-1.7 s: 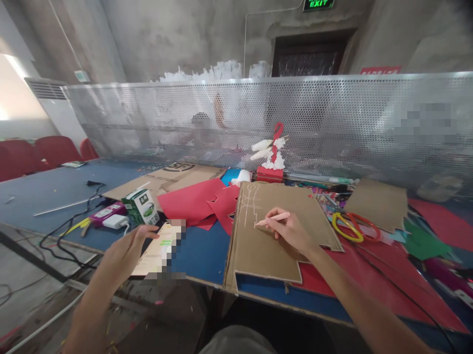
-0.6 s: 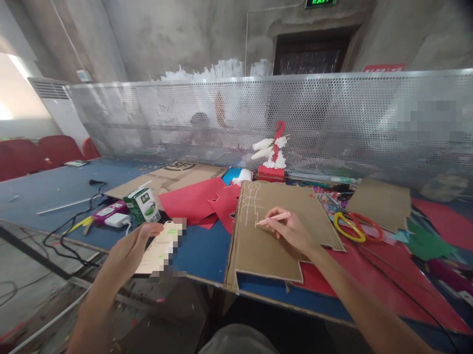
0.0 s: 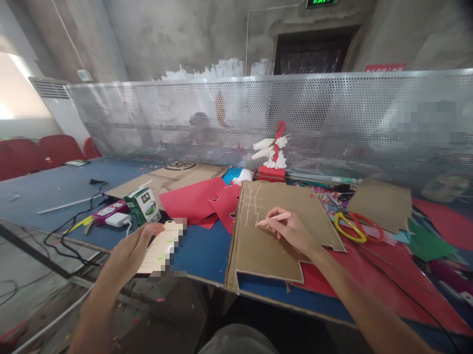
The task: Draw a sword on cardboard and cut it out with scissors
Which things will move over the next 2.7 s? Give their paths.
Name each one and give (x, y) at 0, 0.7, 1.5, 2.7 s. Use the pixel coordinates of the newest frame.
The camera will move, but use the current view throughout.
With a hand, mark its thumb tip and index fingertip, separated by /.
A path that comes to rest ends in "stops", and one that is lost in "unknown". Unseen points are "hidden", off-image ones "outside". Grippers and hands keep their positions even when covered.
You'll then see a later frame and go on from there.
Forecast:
pink marker pen: (273, 219) (273, 219) (275, 218) (284, 210)
notched cardboard sheet with sword sketch: (280, 232) (280, 232) (281, 232) (288, 228)
left hand: (150, 228)/(161, 232) (159, 226)/(168, 229) (239, 230)/(243, 225) (249, 230)/(253, 220)
right hand: (267, 219)/(267, 223) (267, 219)/(267, 224) (267, 217)/(267, 220) (277, 206)/(276, 211)

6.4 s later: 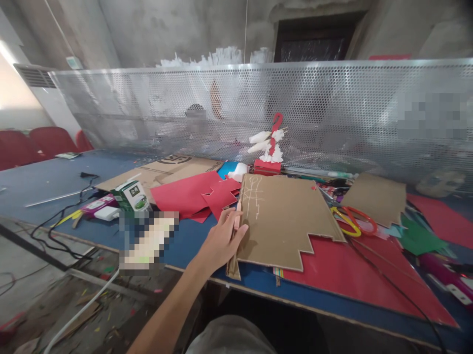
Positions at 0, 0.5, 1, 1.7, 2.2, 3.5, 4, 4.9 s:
pink marker pen: (238, 215) (238, 215) (238, 215) (238, 215) (242, 211) (281, 182) (276, 183) (272, 185)
left hand: (244, 225)/(244, 216) (226, 231)/(222, 216) (204, 228)/(194, 212) (213, 223)/(203, 208) (211, 234)/(203, 216) (210, 234)/(201, 219) (212, 230)/(205, 216) (215, 230)/(207, 215)

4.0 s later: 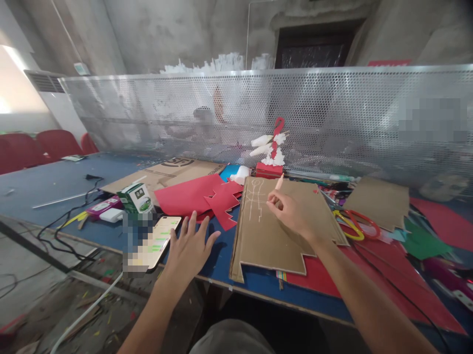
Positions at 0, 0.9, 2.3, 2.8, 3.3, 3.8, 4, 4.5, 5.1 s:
pink marker pen: (278, 186) (274, 188) (272, 191) stops
left hand: (215, 233)/(207, 219) (218, 232)/(210, 217) (221, 236)/(216, 220) (222, 237)/(219, 224) (222, 237)/(220, 224) (214, 237)/(208, 222) (207, 236)/(199, 220) unknown
right hand: (269, 203)/(269, 204) (269, 205)/(263, 202) (267, 209)/(261, 202) stops

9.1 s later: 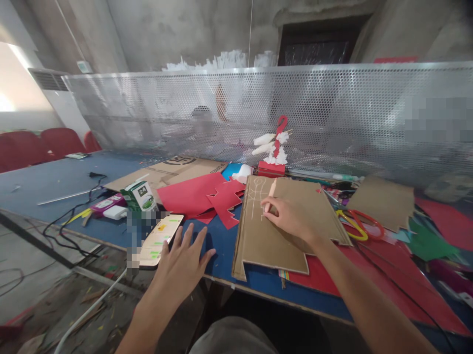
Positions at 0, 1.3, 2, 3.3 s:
pink marker pen: (271, 193) (280, 189) (269, 207) (268, 209)
left hand: (209, 249)/(205, 230) (215, 238)/(212, 222) (242, 242)/(248, 229) (240, 242)/(245, 230)
right hand: (267, 212)/(262, 207) (274, 204)/(267, 197) (263, 203)/(267, 209) (262, 206)/(264, 212)

